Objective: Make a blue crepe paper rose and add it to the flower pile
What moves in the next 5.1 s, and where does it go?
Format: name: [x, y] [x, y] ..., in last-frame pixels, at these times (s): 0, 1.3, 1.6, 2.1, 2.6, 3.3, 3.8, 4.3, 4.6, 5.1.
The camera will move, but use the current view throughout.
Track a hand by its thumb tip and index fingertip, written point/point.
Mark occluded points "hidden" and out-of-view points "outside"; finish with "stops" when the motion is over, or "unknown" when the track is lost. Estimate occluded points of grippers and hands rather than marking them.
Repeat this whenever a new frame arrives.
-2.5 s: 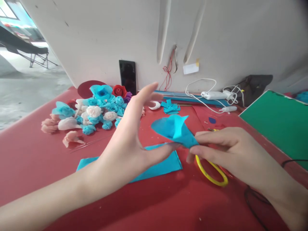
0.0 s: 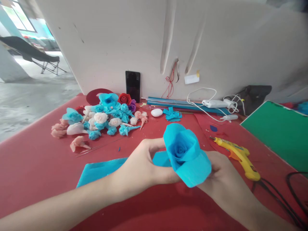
blue crepe paper rose: [186, 155] [183, 139] [192, 135] [205, 136] [202, 138] [198, 136] [198, 136] [197, 136] stops
left hand: [194, 177]/[200, 160] [190, 161]/[189, 167] [187, 157]/[178, 143] [183, 154]/[184, 156] [184, 155]/[185, 161] [180, 154]/[179, 162] [181, 154]/[183, 158] [180, 156]/[184, 158] [179, 154]/[180, 162] [178, 155]/[182, 162]
right hand: [174, 170]/[195, 188] [180, 168]/[177, 180] [181, 163]/[180, 168] [176, 153]/[177, 159] [179, 160]/[195, 177] [178, 164]/[186, 172] [179, 162]/[189, 180] [173, 157]/[176, 166] [178, 163]/[190, 180] [180, 165]/[191, 180]

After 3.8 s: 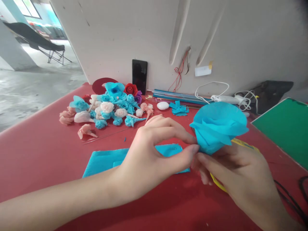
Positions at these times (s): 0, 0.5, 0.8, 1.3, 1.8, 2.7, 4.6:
blue crepe paper rose: [217, 128] [216, 128] [213, 128] [214, 127] [214, 128] [227, 114] [218, 143]
left hand: [196, 146]/[198, 150] [195, 148]/[199, 151] [193, 146]/[196, 154] [192, 147]/[197, 155] [190, 146]/[195, 152] [165, 122]/[163, 133] [180, 131]/[187, 133]
right hand: [191, 155]/[202, 174] [187, 148]/[187, 158] [191, 155]/[203, 173] [193, 157]/[205, 174] [189, 156]/[201, 170] [207, 132]/[197, 139] [193, 167]/[191, 171]

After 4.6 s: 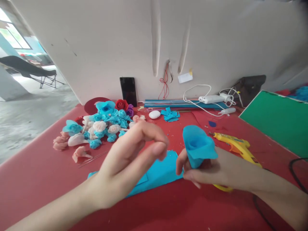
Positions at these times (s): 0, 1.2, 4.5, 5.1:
blue crepe paper rose: [198, 146] [173, 144] [194, 197] [183, 212]
left hand: [157, 145]/[163, 145] [169, 149]/[162, 152] [192, 175]/[196, 184] [180, 197]/[203, 213]
right hand: [180, 173]/[179, 177] [175, 159]/[180, 170] [182, 193]/[196, 194] [188, 228]/[199, 216]

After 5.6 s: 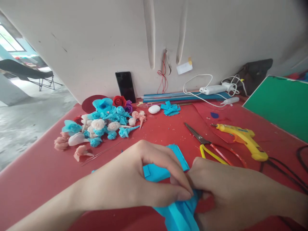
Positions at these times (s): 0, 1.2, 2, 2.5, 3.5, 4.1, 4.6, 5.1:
blue crepe paper rose: [179, 210] [222, 174] [191, 156] [192, 158] [202, 164] [203, 176] [223, 189] [218, 186]
left hand: [187, 197]/[196, 201] [162, 163]/[192, 146] [179, 171]/[184, 175] [169, 168]/[178, 185] [176, 180]/[184, 193] [184, 184]/[179, 173] [187, 175]/[188, 190] [194, 176]/[187, 187]
right hand: [187, 224]/[199, 212] [190, 185]/[198, 189] [197, 162]/[208, 190] [189, 164]/[211, 192] outside/[190, 185] unknown

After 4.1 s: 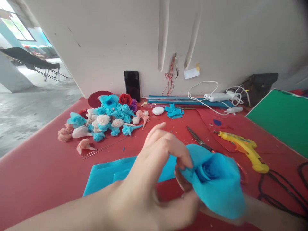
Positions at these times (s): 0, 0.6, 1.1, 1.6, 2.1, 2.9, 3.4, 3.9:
blue crepe paper rose: [214, 178] [236, 192] [230, 189] [218, 183] [206, 200] [200, 191] [202, 195] [198, 196]
left hand: [192, 185]/[191, 173] [199, 175]/[199, 190] [205, 177]/[198, 188] [199, 178]/[202, 179] [204, 189]/[212, 195] [210, 209]/[198, 193] [199, 189]/[193, 195] [207, 209]/[201, 203]

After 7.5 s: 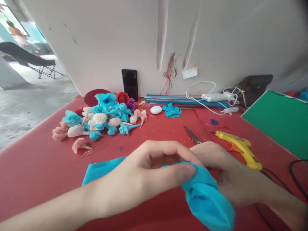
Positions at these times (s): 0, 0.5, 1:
blue crepe paper rose: [206, 196] [222, 181] [209, 155]
left hand: [197, 169]/[217, 176] [190, 153]/[196, 162] [191, 148]/[189, 159]
right hand: [195, 177]/[202, 187] [188, 182]/[200, 181] unknown

